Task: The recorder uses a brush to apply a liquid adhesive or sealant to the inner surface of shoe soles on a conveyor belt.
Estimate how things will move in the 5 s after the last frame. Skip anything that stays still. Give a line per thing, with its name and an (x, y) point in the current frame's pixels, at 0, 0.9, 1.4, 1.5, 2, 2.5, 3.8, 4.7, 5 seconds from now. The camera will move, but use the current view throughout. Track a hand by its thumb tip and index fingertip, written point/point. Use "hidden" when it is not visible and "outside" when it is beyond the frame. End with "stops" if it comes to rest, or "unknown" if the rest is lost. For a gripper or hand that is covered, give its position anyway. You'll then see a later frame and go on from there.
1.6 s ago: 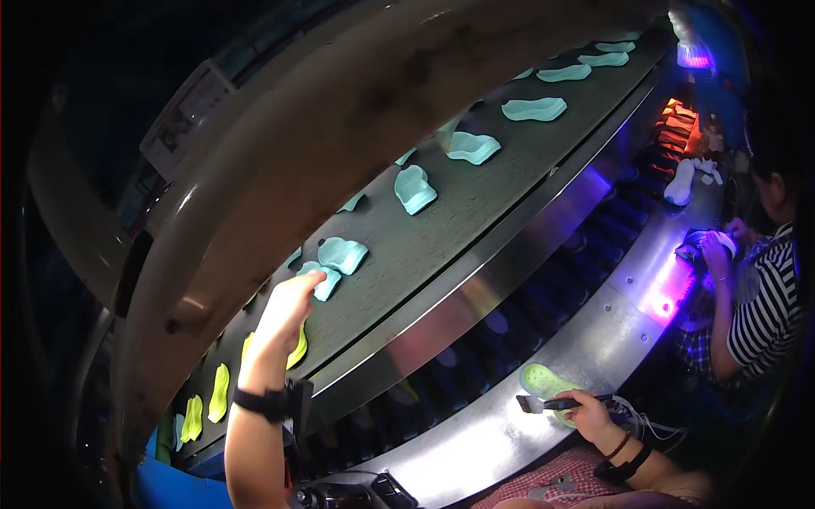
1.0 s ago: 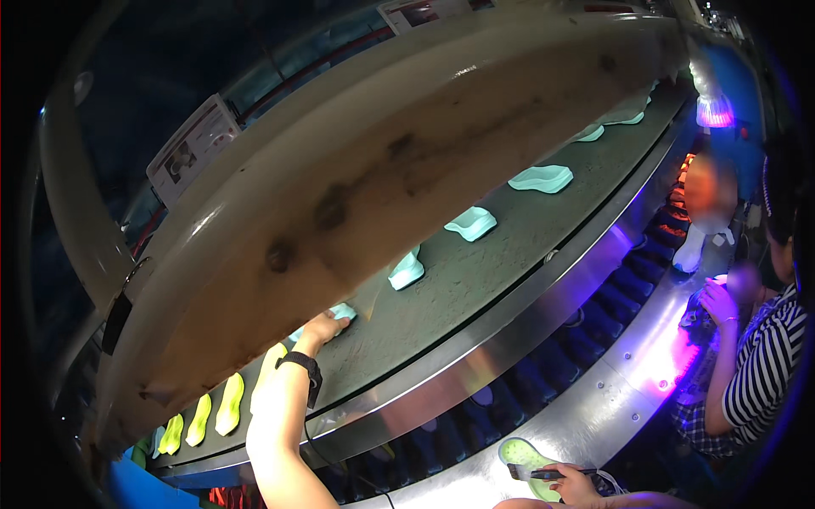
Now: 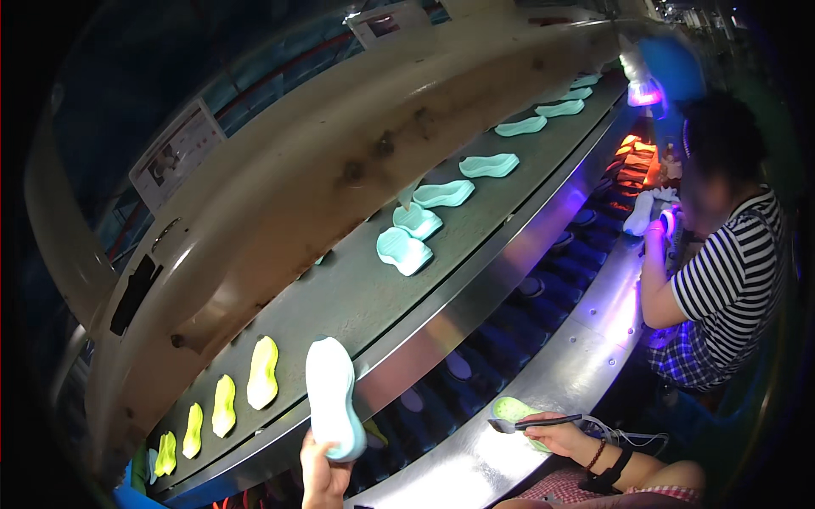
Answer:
black-handled glue brush: (532, 424) (545, 411) (532, 414) (535, 411) (521, 424) (495, 443) (485, 472) (492, 457) (494, 456)
light blue shoe sole: (334, 398) (465, 482) (464, 482) (464, 482) (463, 482) (474, 468) (458, 476) (413, 481) (415, 479)
left hand: (323, 435)/(322, 420) (325, 483)/(339, 466) (493, 407)/(515, 393) (486, 403)/(509, 388) (422, 462)/(443, 442) (427, 471)/(460, 446) (411, 479)/(433, 452) (368, 502)/(385, 462) (365, 500)/(387, 459)
right hand: (530, 432)/(524, 420) (540, 418)/(536, 409) (525, 419)/(521, 412) (528, 415)/(524, 410) (518, 428)/(513, 421) (492, 447)/(485, 443) (478, 489)/(468, 485) (490, 473)/(478, 467) (492, 474)/(480, 469)

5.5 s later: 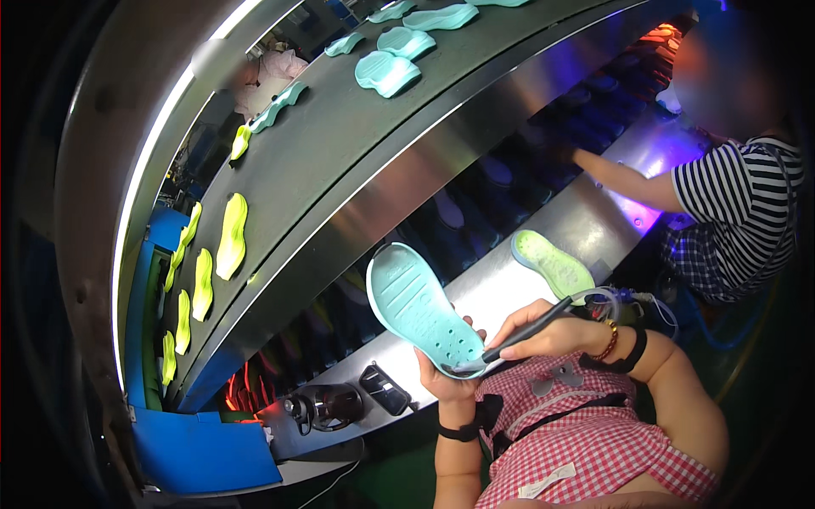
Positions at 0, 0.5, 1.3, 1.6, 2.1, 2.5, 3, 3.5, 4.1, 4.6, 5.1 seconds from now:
black-handled glue brush: (512, 340) (529, 347) (559, 332) (529, 320) (528, 349) (561, 354) (539, 321) (543, 319) (572, 345) (579, 322) (557, 315)
light blue shoe sole: (424, 310) (499, 315) (476, 344) (476, 349) (465, 344) (448, 349) (444, 325) (451, 310) (519, 310) (527, 328) (516, 312)
left hand: (405, 353)/(426, 310) (456, 331)/(484, 318) (407, 372)/(446, 354) (416, 353)/(452, 312) (406, 364)/(447, 314) (386, 375)/(411, 319) (417, 372)/(437, 317) (431, 348)/(450, 306) (479, 324)/(501, 309) (498, 336)/(514, 329) (490, 331)/(510, 315)
right hand: (507, 351)/(495, 346) (527, 362)/(510, 359) (561, 350)/(540, 344) (520, 338)/(508, 329) (525, 365)/(513, 358) (555, 368)/(539, 363) (536, 329)/(522, 327) (538, 335)/(522, 329) (575, 353)/(554, 356) (591, 328)/(572, 334) (557, 327)/(542, 326)

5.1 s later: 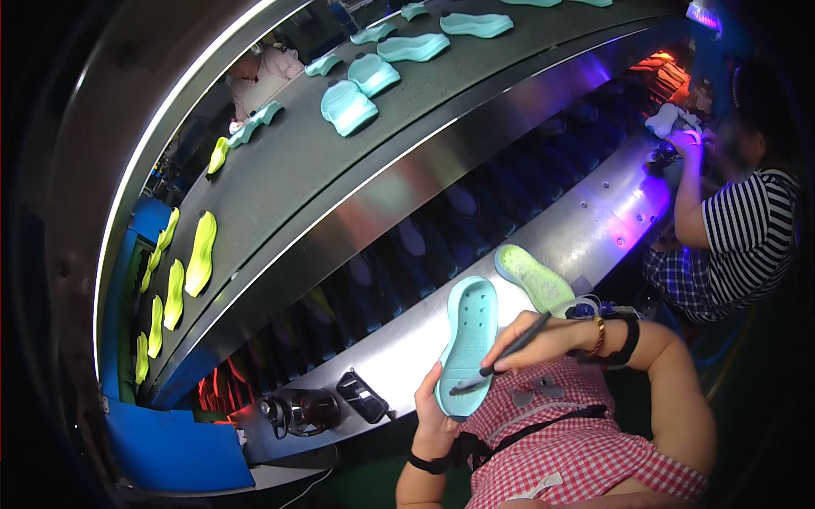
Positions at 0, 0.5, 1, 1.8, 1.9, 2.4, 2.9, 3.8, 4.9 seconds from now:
black-handled glue brush: (504, 355) (527, 335) (549, 293) (550, 284) (551, 281) (523, 297) (481, 301) (507, 342) (518, 328)
light blue shoe sole: (467, 346) (418, 344) (258, 184) stops
light blue shoe sole: (348, 108) (348, 108) (348, 108) (336, 206) (352, 231) (471, 333) (486, 339) (454, 338) (442, 301)
left hand: (438, 363)/(463, 347) (379, 376)/(417, 343) (302, 167)/(295, 161) (310, 253)/(309, 235) (347, 303)/(347, 274) (407, 340)/(453, 311) (434, 340)/(471, 310) (400, 348)/(438, 309) (414, 341)/(443, 310)
right hand: (503, 368)/(488, 365) (535, 340)/(518, 335) (556, 293)/(543, 288) (551, 290)/(543, 278) (550, 288)/(542, 276) (517, 308)/(507, 298) (474, 314)/(469, 308) (503, 361)/(488, 355) (511, 347)/(497, 342)

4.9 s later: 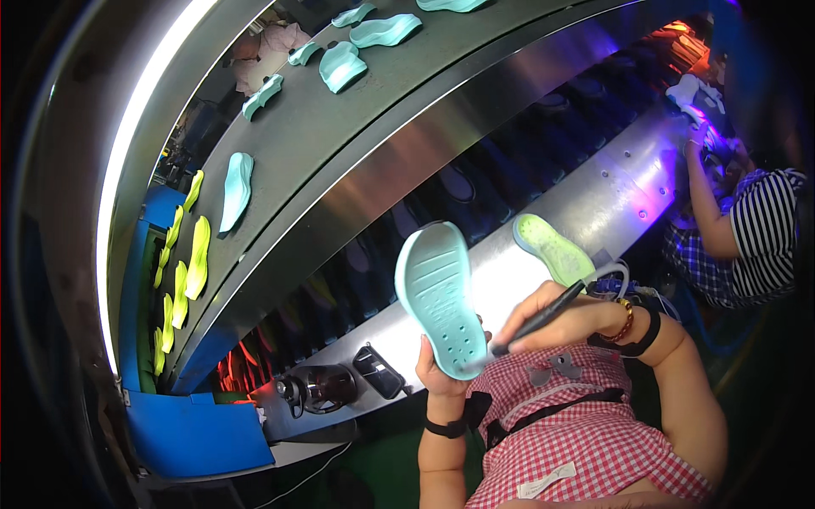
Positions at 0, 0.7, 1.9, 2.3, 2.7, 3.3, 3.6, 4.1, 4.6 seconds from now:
black-handled glue brush: (525, 330) (547, 340) (518, 354) (548, 340) (538, 317) (537, 308) (544, 331) (577, 323) (577, 296)
light blue shoe sole: (441, 300) (488, 346) (447, 337) (436, 336) (440, 328) (447, 292) (447, 282) (526, 306) (520, 314)
left hand: (414, 338)/(445, 305) (434, 363)/(469, 348) (383, 356)/(421, 304) (364, 361)/(395, 307) (371, 345)/(405, 293) (422, 327)/(443, 291) (416, 320)/(444, 281) (493, 308)/(514, 299) (491, 317)/(508, 308)
right hand: (515, 350)/(501, 344) (550, 355)/(531, 356) (512, 371)/(498, 363) (542, 359)/(524, 352) (534, 330)/(518, 324) (530, 331)/(514, 323) (540, 350)/(524, 345) (575, 337)/(555, 341) (581, 306)/(563, 309)

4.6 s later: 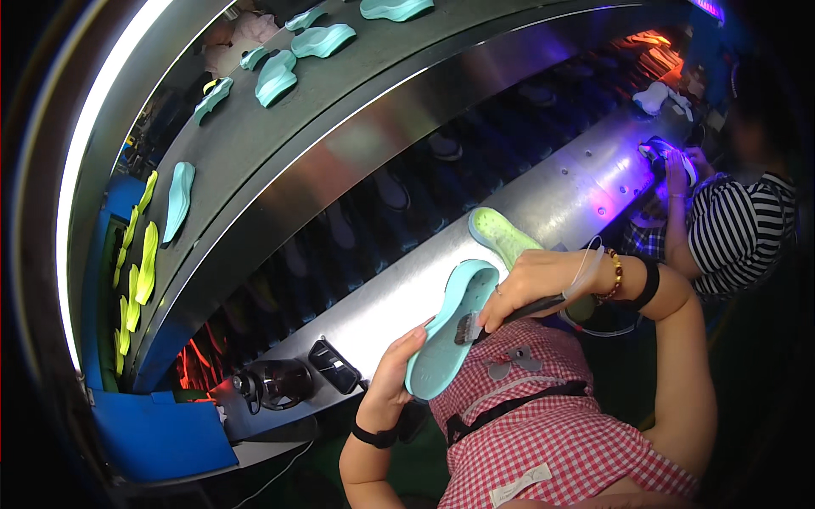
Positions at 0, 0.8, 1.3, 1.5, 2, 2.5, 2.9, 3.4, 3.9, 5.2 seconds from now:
black-handled glue brush: (509, 316) (529, 290) (530, 273) (533, 267) (532, 260) (534, 259) (549, 237) (538, 244) (488, 255) (509, 287)
light blue shoe sole: (452, 328) (382, 315) (229, 131) stops
light blue shoe sole: (275, 78) (275, 78) (275, 78) (275, 78) (269, 84) (345, 45) (359, 181) (336, 353) (464, 294) (437, 299)
left hand: (422, 330)/(442, 319) (347, 347)/(381, 316) (179, 197)/(218, 169) (229, 81)/(235, 85) (287, 118)/(263, 110) (349, 71)/(333, 86) (355, 243)/(358, 210) (315, 350)/(359, 305) (406, 293)/(461, 262) (386, 309)/(421, 270)
right hand: (514, 325)/(493, 328) (536, 295)/(516, 288) (534, 273)/(521, 268) (537, 267)/(525, 262) (536, 260)/(523, 256) (534, 267)/(525, 255) (545, 244)/(541, 233) (536, 247)/(528, 237) (481, 264)/(473, 257) (500, 311)/(488, 303)

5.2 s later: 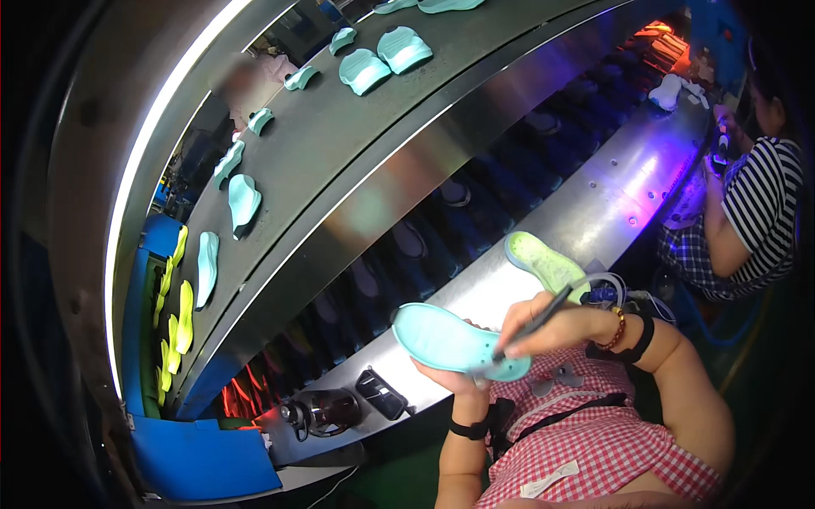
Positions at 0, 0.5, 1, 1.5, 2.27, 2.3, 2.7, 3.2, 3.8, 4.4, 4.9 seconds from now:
black-handled glue brush: (522, 333) (533, 345) (535, 337) (531, 328) (563, 322) (567, 326) (586, 338) (566, 360) (578, 350) (554, 327) (561, 332)
light blue shoe sole: (458, 344) (431, 348) (431, 341) (446, 298) (509, 337) (507, 338) (483, 357) (473, 344) (460, 342) (467, 308) (465, 299)
left hand: (410, 356)/(441, 316) (380, 374)/(404, 320) (376, 370)/(407, 312) (429, 340)/(455, 306) (470, 351)/(494, 337) (465, 355)/(489, 337) (414, 360)/(458, 339) (418, 355)/(459, 310) (398, 367)/(432, 306) (447, 349)/(469, 303) (444, 341)/(472, 299)
right hand: (513, 359)/(502, 350) (526, 360)/(510, 353) (525, 352)/(511, 346) (521, 344)/(507, 335) (571, 344)/(553, 344) (570, 341)/(552, 339) (582, 354)/(561, 349) (562, 375)/(550, 367) (573, 368)/(556, 363) (549, 340)/(538, 335) (555, 339)/(541, 333)

